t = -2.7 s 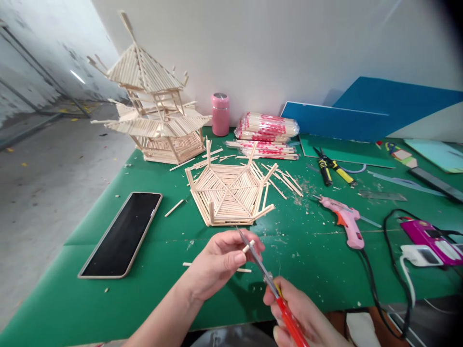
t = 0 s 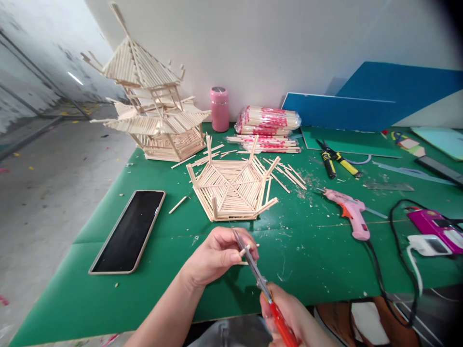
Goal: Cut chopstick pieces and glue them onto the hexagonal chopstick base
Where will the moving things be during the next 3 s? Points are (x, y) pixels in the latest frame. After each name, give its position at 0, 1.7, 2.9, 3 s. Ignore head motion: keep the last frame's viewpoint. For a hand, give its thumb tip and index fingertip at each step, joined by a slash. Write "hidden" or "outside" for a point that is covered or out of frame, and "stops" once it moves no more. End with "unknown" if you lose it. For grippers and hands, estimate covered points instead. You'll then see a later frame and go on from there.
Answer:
scissors with red and yellow handles: (268, 295) (270, 299) (304, 250) (303, 248)
short wooden chopstick piece: (244, 252) (243, 253) (261, 262) (261, 262)
left hand: (243, 259)/(254, 252) (245, 256)/(252, 261) (263, 263)/(261, 283) (263, 264)/(261, 283)
right hand: (253, 282)/(260, 311) (257, 277)/(258, 321) (266, 257)/(275, 250) (267, 256)/(275, 249)

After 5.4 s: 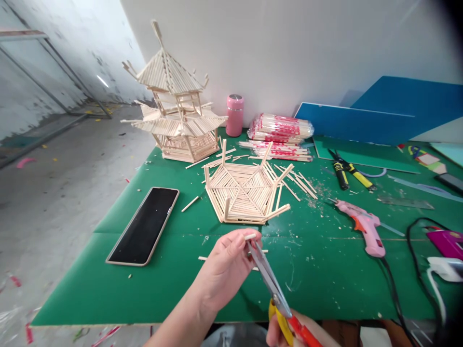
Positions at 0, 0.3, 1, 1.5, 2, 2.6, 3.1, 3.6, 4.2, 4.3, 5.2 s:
scissors with red and yellow handles: hidden (285, 304) (282, 307) (282, 310) (280, 317) (279, 309) (279, 312) (279, 314) (280, 316) (281, 315) (282, 311)
short wooden chopstick piece: (250, 237) (255, 245) (255, 253) (253, 259) (252, 263) (254, 256) (258, 260) (263, 262) stops
left hand: (249, 238)/(258, 238) (255, 249)/(262, 246) (254, 259)/(264, 255) (255, 268)/(264, 259) (254, 274)/(264, 264) (258, 261)/(267, 259) (261, 268)/(270, 262) (265, 266)/(276, 264) (264, 275)/(274, 267) stops

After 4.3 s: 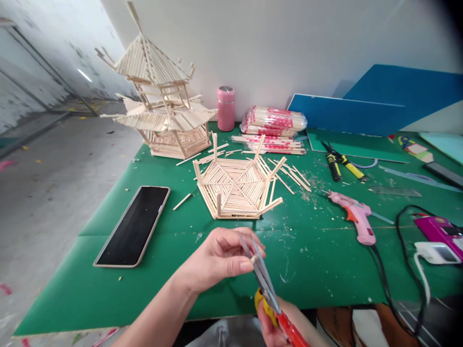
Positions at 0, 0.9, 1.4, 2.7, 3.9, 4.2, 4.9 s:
scissors with red and yellow handles: (275, 307) (275, 304) (274, 304) (305, 256) (279, 287) stops
short wooden chopstick piece: (253, 259) (252, 259) (253, 260) (265, 272) (252, 247) stops
left hand: (255, 269)/(266, 260) (254, 268)/(265, 258) (255, 264)/(261, 264) (270, 276)/(265, 292) (244, 255)/(253, 259) stops
right hand: (250, 289)/(266, 325) (254, 285)/(257, 321) (252, 288)/(258, 325) (269, 259)/(279, 256) (271, 325)/(265, 293) unknown

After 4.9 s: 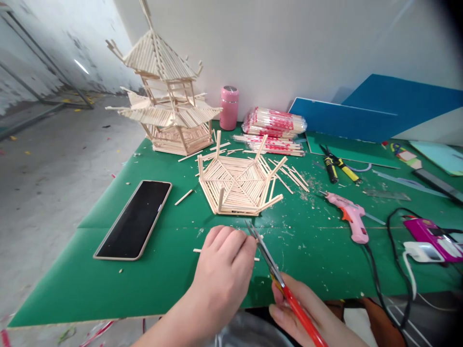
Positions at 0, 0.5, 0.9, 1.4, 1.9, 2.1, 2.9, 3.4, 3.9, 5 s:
scissors with red and yellow handles: (281, 282) (281, 282) (276, 287) (270, 282) (267, 282) (266, 279) (266, 281) (267, 282) (265, 283) (266, 288)
short wooden chopstick piece: (257, 241) (256, 240) (256, 241) (253, 236) (249, 234) (248, 234) (249, 235) (249, 235) stops
left hand: (251, 247)/(257, 251) (260, 248)/(265, 233) (260, 245)/(265, 241) (257, 237)/(262, 238) (253, 235)/(260, 235) (252, 235)/(259, 235) (250, 237)/(257, 236) (251, 237)/(258, 236) (250, 240)/(255, 237) (252, 241)/(261, 241)
right hand: (271, 306)/(276, 309) (266, 313)/(277, 311) (262, 312)/(271, 323) (258, 288)/(272, 313) (254, 282)/(270, 310) (253, 283)/(269, 309) (255, 292)/(268, 313) (258, 298)/(267, 314) (260, 303)/(254, 313) (255, 297)/(265, 318)

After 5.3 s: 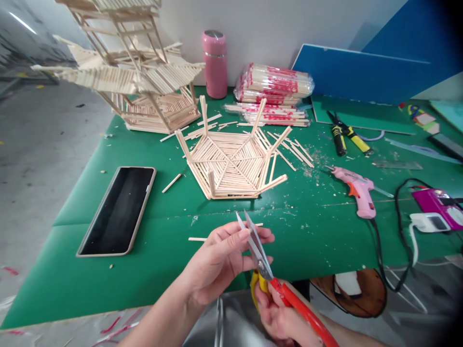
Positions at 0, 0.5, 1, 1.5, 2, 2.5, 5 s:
scissors with red and yellow handles: (267, 274) (267, 276) (265, 274) (267, 278) (269, 286) (321, 221) (317, 220)
short wooden chopstick piece: (249, 230) (250, 232) (246, 231) (247, 232) (244, 234) (241, 235) (270, 317)
left hand: (251, 233)/(262, 232) (252, 234)/(263, 233) (249, 231)/(261, 233) (251, 232)/(260, 232) (237, 217)/(245, 216) (237, 234)/(253, 239) unknown
right hand: (254, 284)/(267, 302) (258, 285)/(270, 301) (252, 306)/(255, 305) (271, 295)/(262, 308) (262, 305)/(250, 311) (325, 236)/(328, 217) (266, 324)/(279, 321)

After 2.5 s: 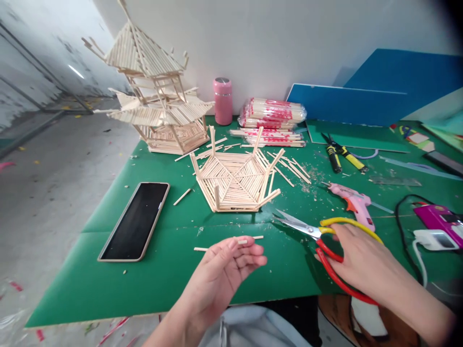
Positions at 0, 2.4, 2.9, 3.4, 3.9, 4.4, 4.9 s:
scissors with red and yellow handles: (318, 233) (312, 231) (312, 231) (312, 231) (312, 231) (316, 235) (303, 264)
short wooden chopstick piece: (242, 242) (266, 319) (264, 296) (262, 276) (260, 260) (251, 253) (249, 241)
right hand: (325, 250)/(328, 232) (261, 320)/(277, 328) unknown

